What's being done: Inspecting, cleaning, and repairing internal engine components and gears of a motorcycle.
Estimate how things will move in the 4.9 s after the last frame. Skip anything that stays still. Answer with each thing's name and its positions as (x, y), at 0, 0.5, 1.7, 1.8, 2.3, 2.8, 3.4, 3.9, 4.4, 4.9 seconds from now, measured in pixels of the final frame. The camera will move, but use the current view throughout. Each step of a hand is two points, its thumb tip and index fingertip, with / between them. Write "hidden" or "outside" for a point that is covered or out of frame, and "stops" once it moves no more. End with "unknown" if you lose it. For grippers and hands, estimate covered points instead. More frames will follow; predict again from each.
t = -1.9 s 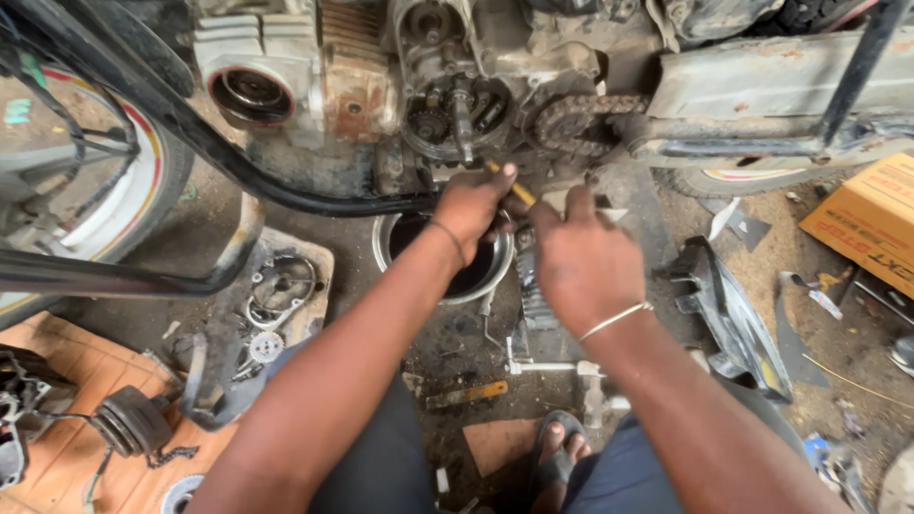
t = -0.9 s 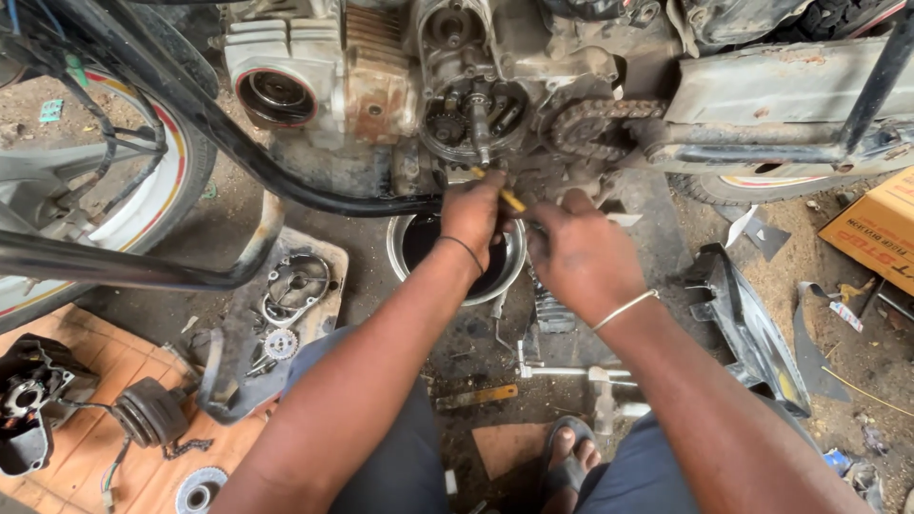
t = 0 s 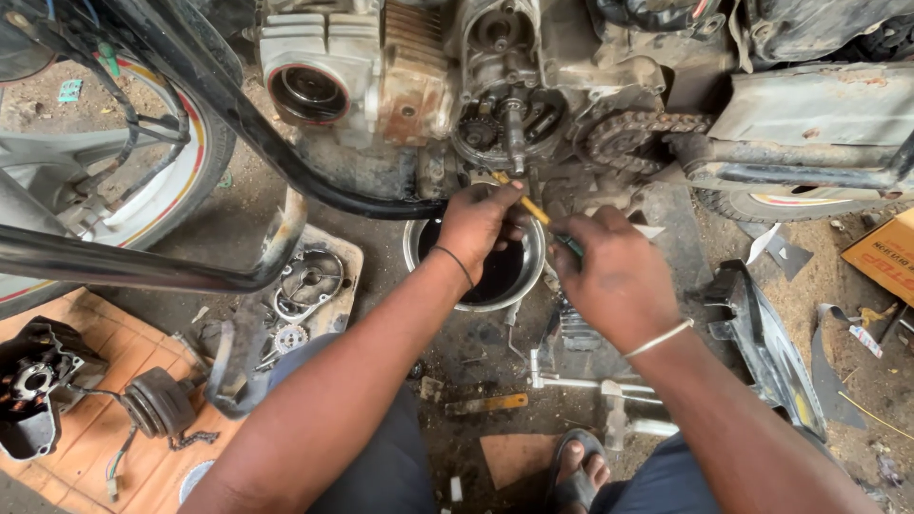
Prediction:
yellow-shaft screwdriver with green handle: (548, 223) (558, 223) (648, 240) (655, 241) (690, 237) (666, 239) (685, 341) (807, 331) (723, 307) (647, 291)
left hand: (519, 183)/(519, 204) (518, 182)/(519, 204) (508, 215)/(503, 168) (512, 215)/(496, 170) (497, 191)/(486, 177) (504, 191)/(489, 190) (491, 204)/(484, 196) (468, 217)/(471, 205) (463, 118)/(430, 110) (446, 142)/(422, 127)
right hand: (560, 252)/(560, 229) (579, 255)/(571, 231) (637, 259)/(637, 231) (642, 260)/(642, 232) (659, 257)/(661, 230) (645, 259)/(646, 240) (697, 325)/(701, 333) (800, 319)/(811, 312) (697, 305)/(714, 270) (651, 309)/(665, 267)

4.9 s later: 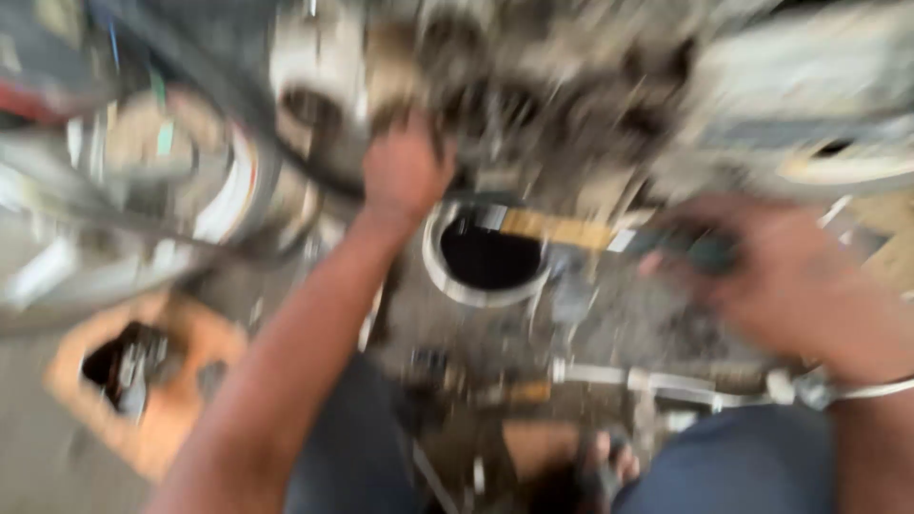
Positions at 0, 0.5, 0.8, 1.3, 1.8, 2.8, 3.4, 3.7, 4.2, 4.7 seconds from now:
yellow-shaft screwdriver with green handle: (607, 237) (630, 221) (608, 264) (551, 279) (559, 293) (393, 481) stops
dark grey piece of sandpaper: hidden (399, 405) (386, 394) (431, 232) (341, 299) (363, 303) (420, 316) (438, 307) (432, 280) (463, 303)
flat steel blade with orange end: (511, 393) (511, 393) (511, 393) (511, 393) (511, 393) (508, 359) (436, 261) (396, 241) (459, 295) (523, 267)
left hand: (450, 127)/(427, 117) (388, 385)/(398, 371) (413, 379)/(409, 375) (432, 295)/(417, 258) (334, 320)/(333, 288) (343, 316)/(364, 280) (402, 294)/(418, 280) (436, 284)/(444, 281) (397, 234)/(409, 242) (423, 292)/(450, 282)
right hand: (648, 265)/(664, 222) (681, 254)/(686, 204) (657, 287)/(654, 253) (573, 303)/(568, 273) (610, 337)/(597, 284) (545, 370)/(542, 350) (491, 319)/(497, 326) (463, 330)/(464, 319) (480, 329)/(485, 338) (564, 340)/(561, 366)

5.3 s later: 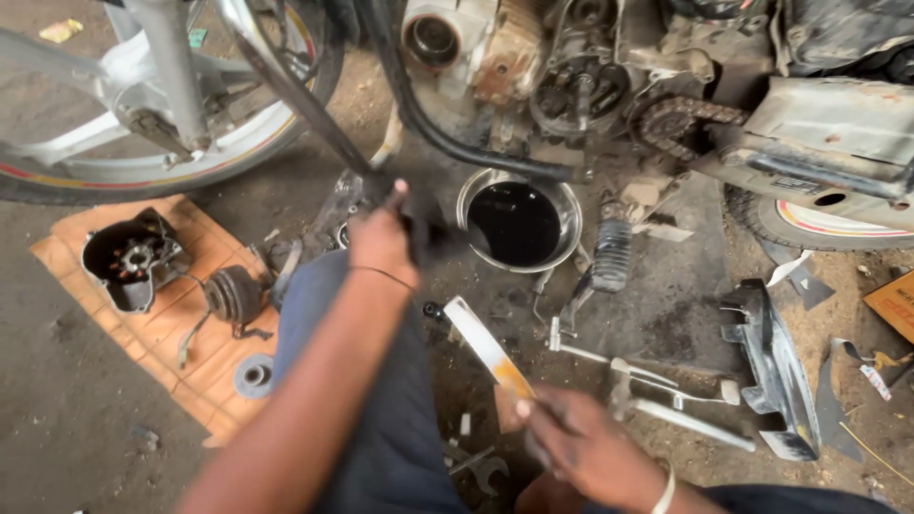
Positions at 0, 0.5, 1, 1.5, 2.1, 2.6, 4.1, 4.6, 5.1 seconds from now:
dark grey piece of sandpaper: (426, 228) (438, 261) (531, 347) (413, 292) (408, 392) hidden hidden (389, 369) (389, 369)
flat steel blade with orange end: (490, 351) (566, 340) (551, 382) (601, 359) (605, 340) (545, 327) (858, 406) outside outside
left hand: (420, 196)/(423, 207) (431, 272)/(435, 270) (509, 361)/(546, 332) (419, 313)/(418, 292) (424, 367)/(409, 350) (547, 346)/(569, 329) (527, 405)/(524, 377) (503, 445)/(517, 402) (508, 445)/(518, 400)
right hand: (530, 397)/(519, 412) (588, 396)/(568, 413) (572, 420)/(557, 414) (661, 432)/(635, 421) (647, 415)/(614, 414) (577, 409)/(588, 337) (866, 460)/(876, 438) outside unknown

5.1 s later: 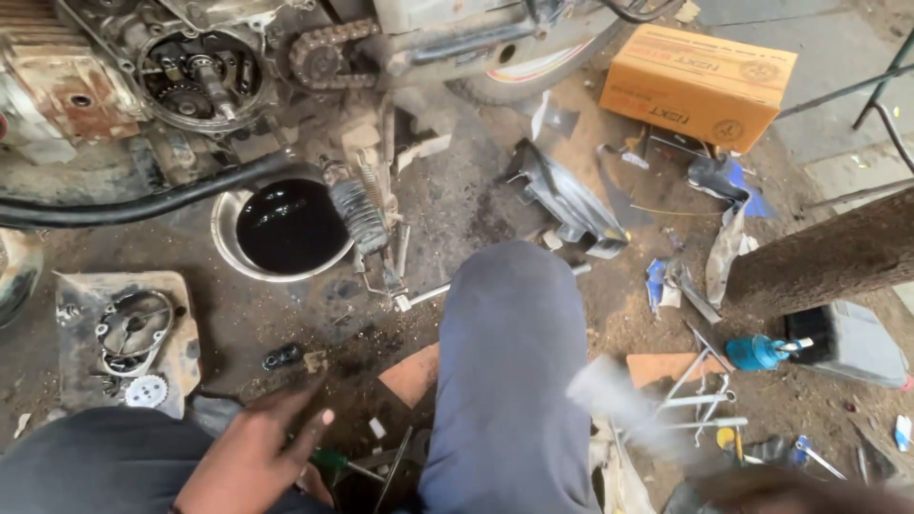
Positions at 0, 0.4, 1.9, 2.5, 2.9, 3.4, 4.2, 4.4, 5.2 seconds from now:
flat steel blade with orange end: (647, 403) (673, 458) (234, 301) (121, 143) (114, 113) (109, 114) (89, 103) (88, 116) (79, 110)
left hand: (330, 417)/(324, 367) (319, 418)/(314, 377) outside outside outside outside outside outside outside

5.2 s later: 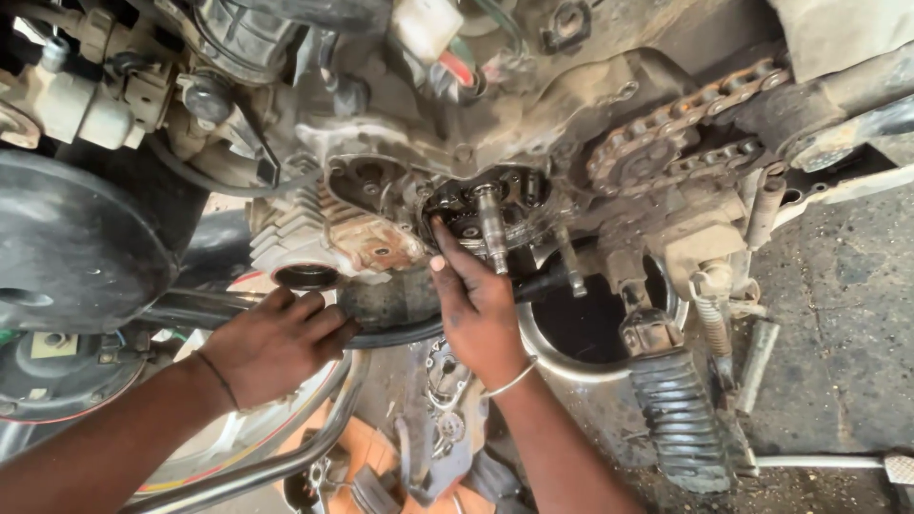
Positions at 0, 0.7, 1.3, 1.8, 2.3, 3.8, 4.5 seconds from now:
flat steel blade with orange end: (433, 240) (428, 232) (421, 239) (429, 256) (435, 259) (429, 256) (438, 268)
left hand: (312, 353)/(349, 321) (311, 356)/(346, 323) (303, 352)/(343, 320) (309, 351)/(344, 321) (301, 356)/(341, 324) (296, 353)/(338, 323) (297, 355)/(332, 329)
right hand: (432, 268)/(435, 226) (421, 261)/(426, 222) (415, 271)/(426, 225) (422, 283)/(432, 237) (433, 285)/(436, 241) (447, 279)/(435, 232) (452, 286)/(443, 241)

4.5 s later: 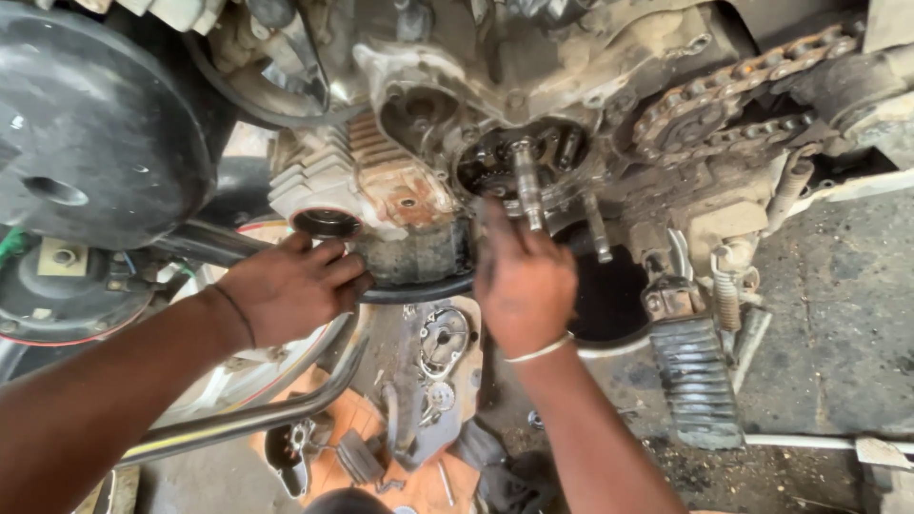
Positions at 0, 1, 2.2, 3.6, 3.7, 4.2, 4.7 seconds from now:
flat steel blade with orange end: (486, 223) (495, 213) (488, 227) (473, 218) stops
right hand: (498, 243)/(495, 194) (504, 242)/(503, 195) (468, 237)/(475, 215) (451, 216)/(461, 208) (446, 211)/(454, 203) (450, 212)/(457, 198) (450, 219)/(459, 201)

